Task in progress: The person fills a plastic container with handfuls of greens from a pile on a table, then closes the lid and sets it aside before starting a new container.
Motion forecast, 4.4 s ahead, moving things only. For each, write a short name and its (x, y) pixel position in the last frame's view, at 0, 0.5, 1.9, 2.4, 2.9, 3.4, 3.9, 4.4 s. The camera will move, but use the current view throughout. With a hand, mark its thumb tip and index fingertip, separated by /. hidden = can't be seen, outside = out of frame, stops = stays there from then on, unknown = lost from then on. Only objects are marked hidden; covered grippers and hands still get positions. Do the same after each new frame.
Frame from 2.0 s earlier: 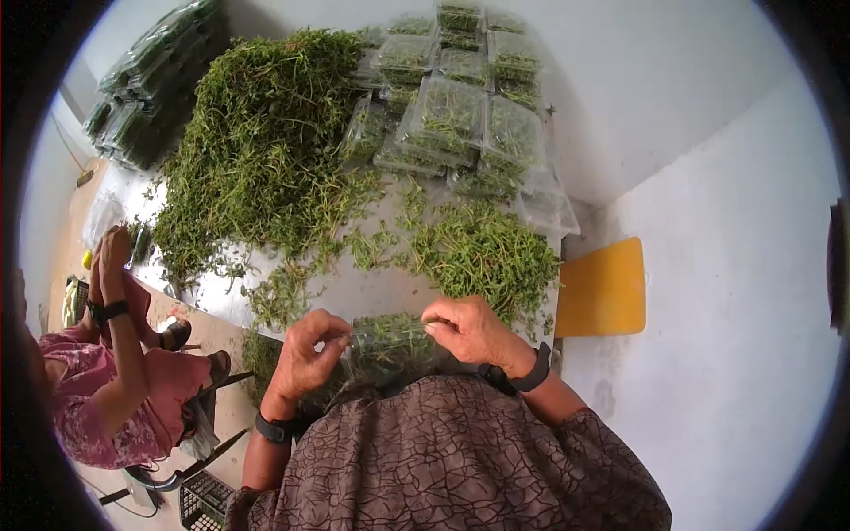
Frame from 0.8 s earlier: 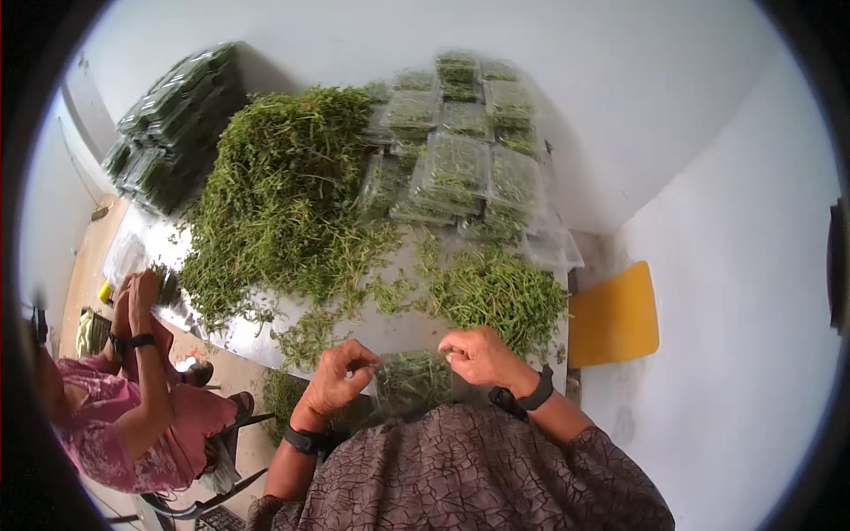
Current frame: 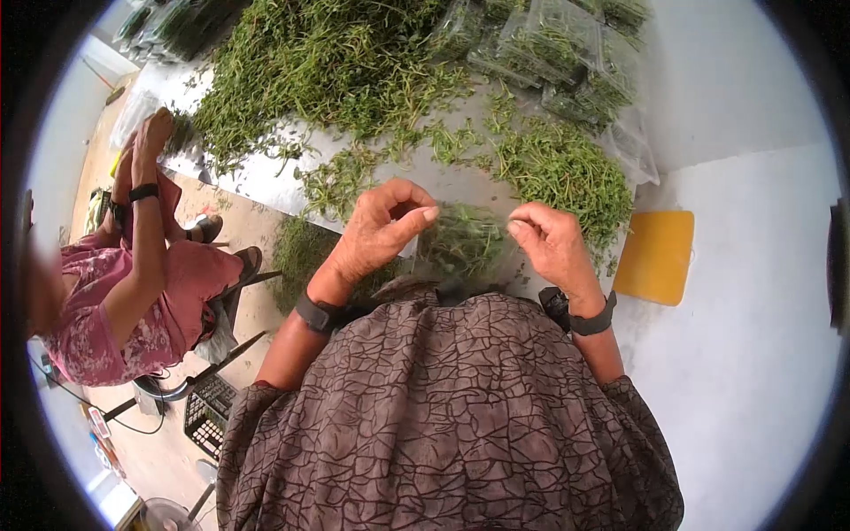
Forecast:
clear clamshell container filled with greens: (465, 243) (456, 242) (436, 245) (447, 253) (445, 248) (419, 241) (439, 216) (479, 229)
thin green stem: hidden hidden hidden (457, 227) (476, 222) hidden hidden hidden
left hand: (434, 212)/(429, 211) (424, 223)/(417, 214) (431, 226)/(442, 189) (454, 234)/(465, 207) (447, 225)/(458, 202) (408, 213)/(419, 190) (422, 171)/(426, 174) (443, 168)/(451, 192)
right hand: (511, 227)/(512, 224) (499, 233)/(508, 234) (469, 230)/(480, 216) (461, 229)/(487, 236) (495, 203)/(507, 231) (644, 184)/(636, 204) (475, 225)/(479, 199) (520, 191)/(501, 193)

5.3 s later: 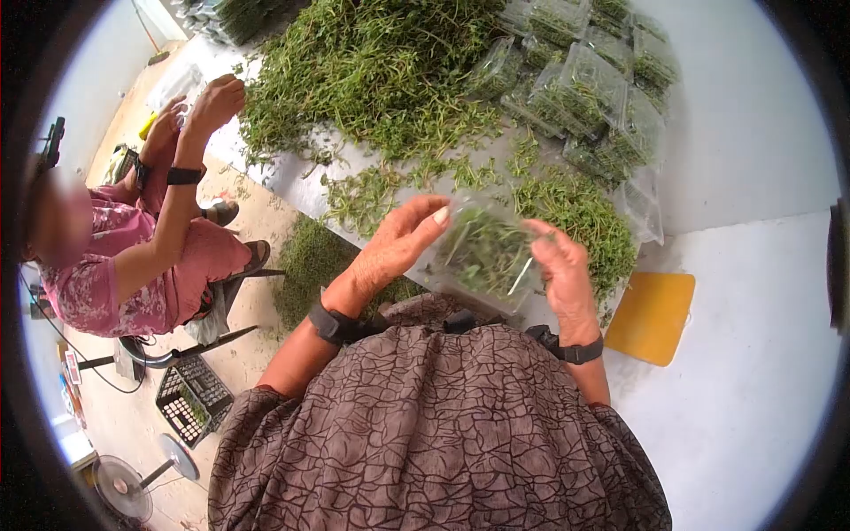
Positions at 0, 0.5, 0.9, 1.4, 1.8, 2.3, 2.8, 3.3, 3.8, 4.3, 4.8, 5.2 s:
clear clamshell container filled with greens: (483, 255) (463, 287) (468, 290) (516, 249) (636, 71) (609, 34) stops
empty clear clamshell container: hidden hidden hidden hidden hidden hidden hidden hidden (669, 240) (614, 249) (486, 183) (483, 185)
nested empty clear clamshell containers: (643, 207) (643, 207) (643, 207) (643, 207) (643, 207) (643, 207) (643, 207) (642, 198) (669, 237) (614, 246) (490, 180) (486, 182)
left hand: (444, 213)/(450, 208) (437, 245)/(454, 251) (444, 240)/(458, 246) (425, 206)/(434, 213) (430, 223)/(432, 221) (428, 232)/(428, 226) (426, 231)/(431, 228) (427, 231)/(430, 226) (427, 230)/(430, 226) (429, 235)/(431, 229) (416, 167)/(471, 172) (439, 191)/(489, 184)
right hand: (533, 243)/(520, 228) (507, 272)/(491, 257) (504, 268)/(494, 255) (563, 252)/(561, 226) (683, 90)/(662, 94) (617, 134)/(605, 136) (631, 234)/(636, 223) (635, 229)/(634, 215) (691, 258)/(691, 254) (667, 285)/(665, 284) (533, 242)/(542, 228) (499, 262)/(506, 245)

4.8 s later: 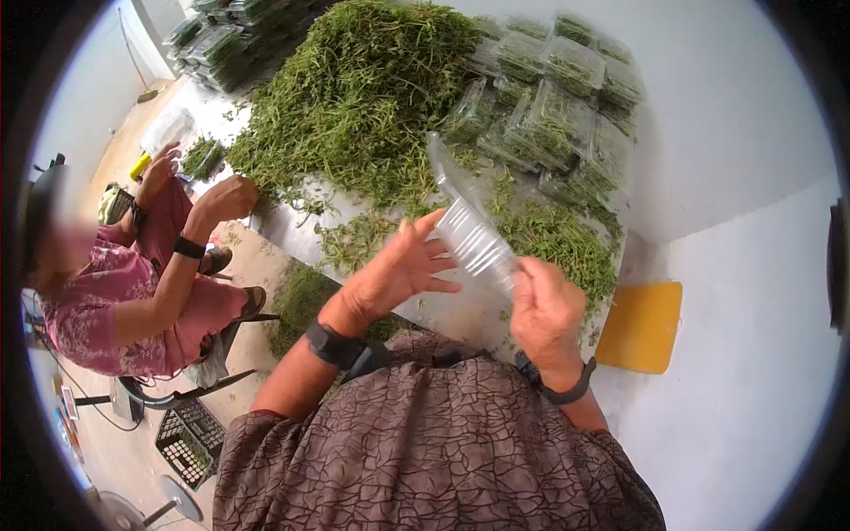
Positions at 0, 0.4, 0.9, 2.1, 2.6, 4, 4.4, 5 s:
empty clear clamshell container: (467, 226) (464, 228) (470, 230) (448, 252) (435, 238) (424, 248) (429, 256) (463, 251)
nested empty clear clamshell containers: (470, 223) (467, 225) (473, 227) (474, 243) (689, 233) (611, 225) stops
left hand: (405, 217)/(453, 215) (426, 236)/(471, 225) (435, 253)/(470, 227) (407, 256)/(449, 230) (387, 236)/(428, 234) (380, 230)/(432, 240) (385, 231)/(436, 240) (417, 259)/(437, 243)
right hand: (513, 274)/(520, 261) (485, 295)/(489, 279) (490, 310)/(490, 295) (514, 305)/(520, 293) (680, 275)/(683, 267) (619, 252)/(635, 237) (471, 273)/(487, 247) (477, 280)/(489, 258)

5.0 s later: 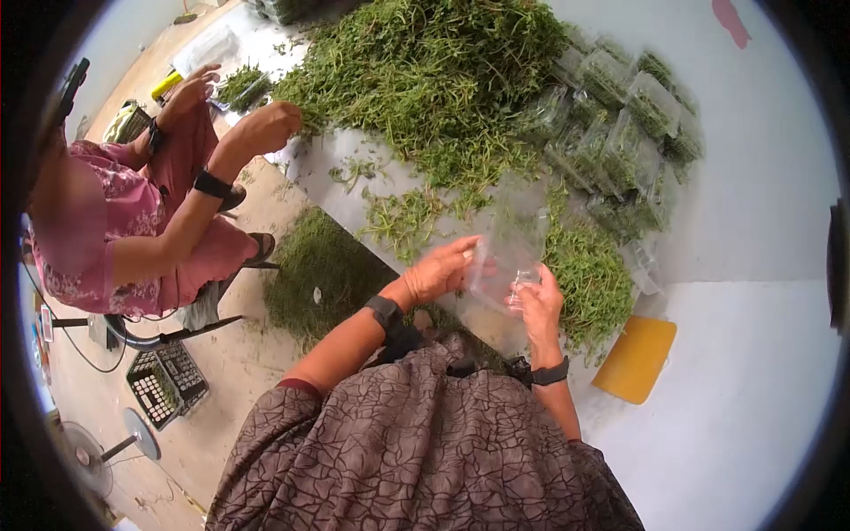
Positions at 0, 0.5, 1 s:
empty clear clamshell container: (510, 252) (526, 266) (503, 258)
left hand: (469, 252)/(486, 238) (467, 240)/(490, 245) (457, 229)/(479, 228)

